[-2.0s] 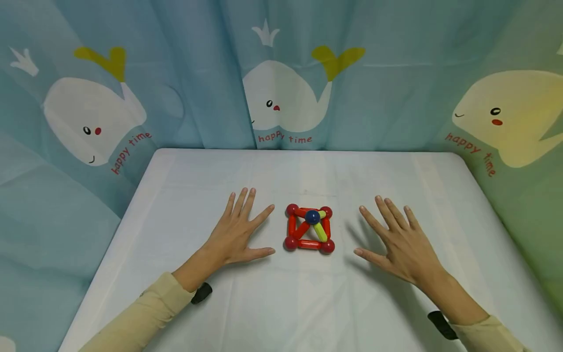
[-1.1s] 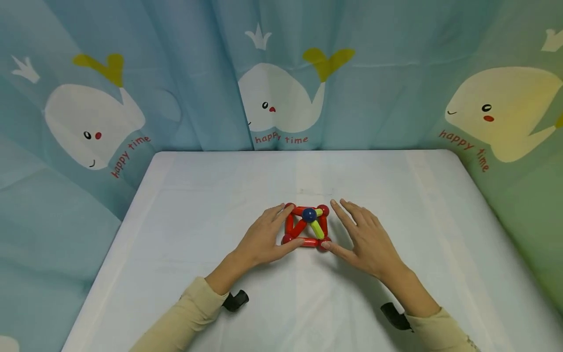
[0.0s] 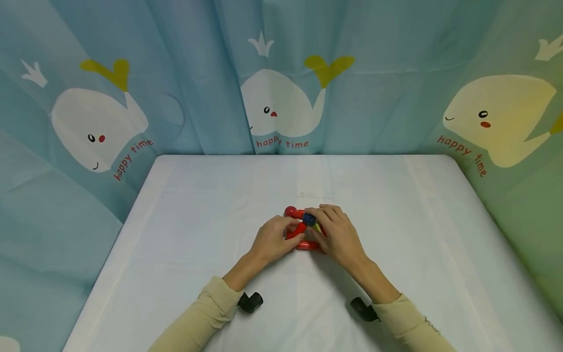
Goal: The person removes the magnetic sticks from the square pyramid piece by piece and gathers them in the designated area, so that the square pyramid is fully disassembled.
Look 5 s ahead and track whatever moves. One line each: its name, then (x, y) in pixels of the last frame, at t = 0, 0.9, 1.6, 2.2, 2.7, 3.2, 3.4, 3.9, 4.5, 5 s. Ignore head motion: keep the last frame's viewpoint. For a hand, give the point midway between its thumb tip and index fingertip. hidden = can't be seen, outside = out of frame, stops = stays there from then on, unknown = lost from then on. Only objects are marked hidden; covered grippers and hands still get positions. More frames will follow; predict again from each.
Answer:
blue magnetic ball: (310, 219) (310, 220) (308, 224) (309, 227) (310, 226) (317, 227) (322, 225) (328, 228) (342, 238) (335, 245)
yellow-green magnetic stick: (318, 229) (319, 229) (318, 233) (319, 235) (321, 236) (325, 238) (327, 236) (329, 242) (332, 249) (326, 254)
left hand: (312, 230) (303, 235) (302, 215) (307, 220) (309, 219) (309, 219) (309, 219) (306, 220) (305, 212) (329, 246)
right hand: (318, 222) (319, 223) (316, 226) (317, 228) (319, 229) (324, 229) (329, 228) (337, 231) (353, 241) (347, 248)

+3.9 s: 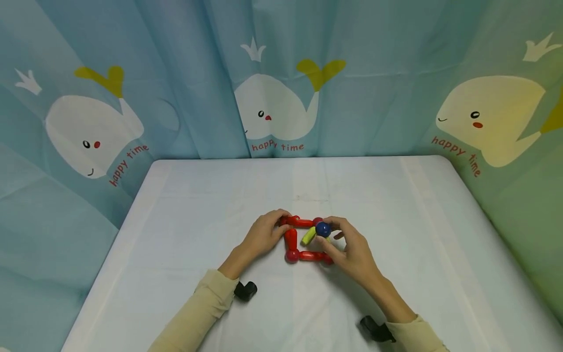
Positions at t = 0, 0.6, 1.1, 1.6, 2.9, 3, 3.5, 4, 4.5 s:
blue magnetic ball: (323, 230) (336, 239) (330, 247) (330, 247) (382, 201) (388, 199) (390, 202) (392, 206) (392, 206)
yellow-green magnetic stick: (324, 244) (327, 251) (321, 256) (319, 255) (316, 253) stops
red magnetic stick: (291, 240) (288, 234) (284, 228) (283, 231) stops
red magnetic square frame: (308, 240) (304, 238) (301, 240) (299, 240) stops
left hand: (301, 222) (301, 215) (324, 248) (332, 258) (329, 256) stops
right hand: (332, 232) (348, 242) (341, 249) (339, 250) (395, 200) (400, 198) (403, 200) (400, 207) (379, 222)

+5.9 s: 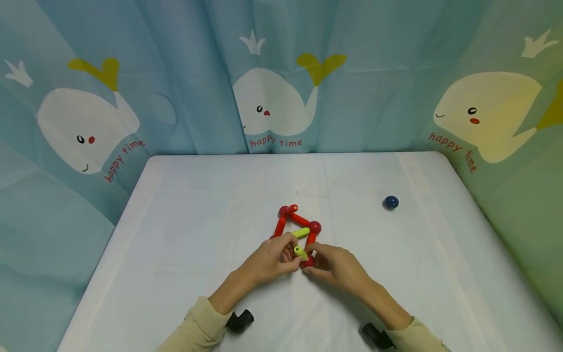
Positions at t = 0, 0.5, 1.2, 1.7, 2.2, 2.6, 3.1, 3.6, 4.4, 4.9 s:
yellow-green magnetic stick: (301, 253) (298, 250) (301, 253) (301, 254) (267, 227) (249, 205) (242, 196) (237, 190) stops
yellow-green magnetic stick: (300, 233) (314, 225) (320, 226) (320, 224) (320, 221) (316, 223) (315, 223) stops
red magnetic stick: (280, 227) (296, 214) (304, 212) (304, 210) (302, 209) (297, 213) (297, 214) (297, 214) (297, 214) (294, 222)
red magnetic stick: (291, 209) (310, 201) (322, 201) (321, 200) (318, 197) (311, 198) (309, 199) (309, 199) (309, 199) (303, 203)
red magnetic square frame: (295, 238) (310, 226) (316, 227) (316, 224) (316, 222) (312, 224) (311, 225) (311, 225) (310, 225) (309, 229)
left hand: (309, 257) (303, 254) (305, 258) (303, 259) (271, 232) (254, 209) (248, 197) (241, 191) (295, 205) (309, 222)
right hand: (317, 264) (323, 256) (324, 255) (324, 253) (326, 252) (327, 254) (327, 254) (328, 254) stops

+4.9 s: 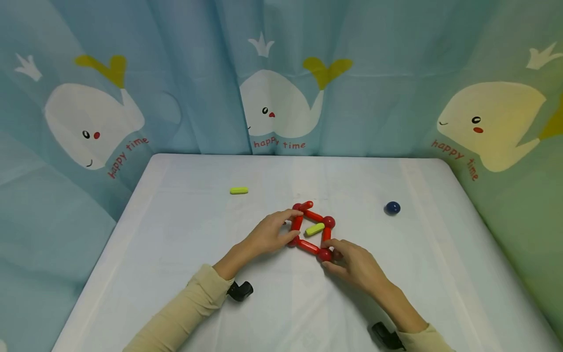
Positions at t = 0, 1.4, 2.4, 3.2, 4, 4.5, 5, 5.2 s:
red magnetic stick: (296, 224) (285, 235) (271, 225) (240, 208) (237, 200) stops
red magnetic stick: (306, 205) (306, 208) (310, 207) (311, 207) (311, 207) (311, 207) (301, 213) (295, 220)
red magnetic square frame: (311, 232) (313, 234) (316, 234) (315, 234) (316, 233) (315, 233) (311, 238) (308, 243)
left hand: (312, 224) (298, 236) (281, 228) (251, 210) (248, 201) (251, 200) (285, 217) (296, 221)

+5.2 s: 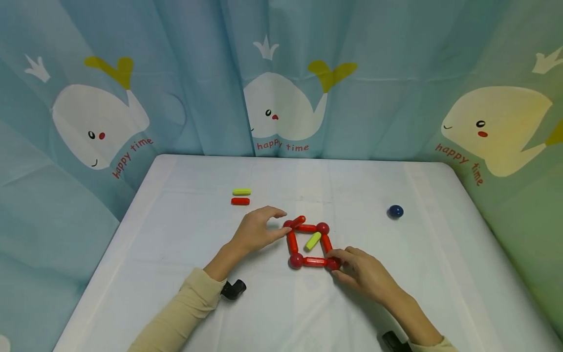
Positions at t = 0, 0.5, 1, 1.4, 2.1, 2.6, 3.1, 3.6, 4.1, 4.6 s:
red magnetic stick: (297, 222) (295, 229) (286, 229) (276, 231) (270, 234) (265, 224) (248, 219) (239, 213) stops
left hand: (298, 223) (311, 230) (302, 230) (285, 233) (278, 237) (272, 227) (257, 223) (247, 216) (245, 212) (245, 209)

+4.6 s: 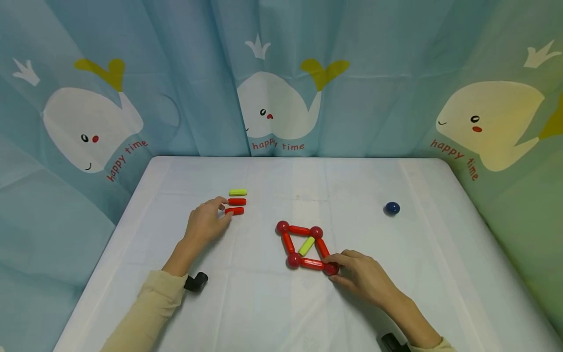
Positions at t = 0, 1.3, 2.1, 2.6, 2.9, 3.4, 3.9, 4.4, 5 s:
yellow-green magnetic stick: (307, 245) (307, 244) (302, 228) (296, 230) (294, 230) (286, 225) (266, 223) (236, 222) (232, 222)
red magnetic square frame: (305, 247) (305, 248) (304, 251) (304, 257) stops
left hand: (242, 210) (316, 248) (313, 226) (304, 226) (303, 228) (295, 225) (274, 223) (245, 221) (239, 223)

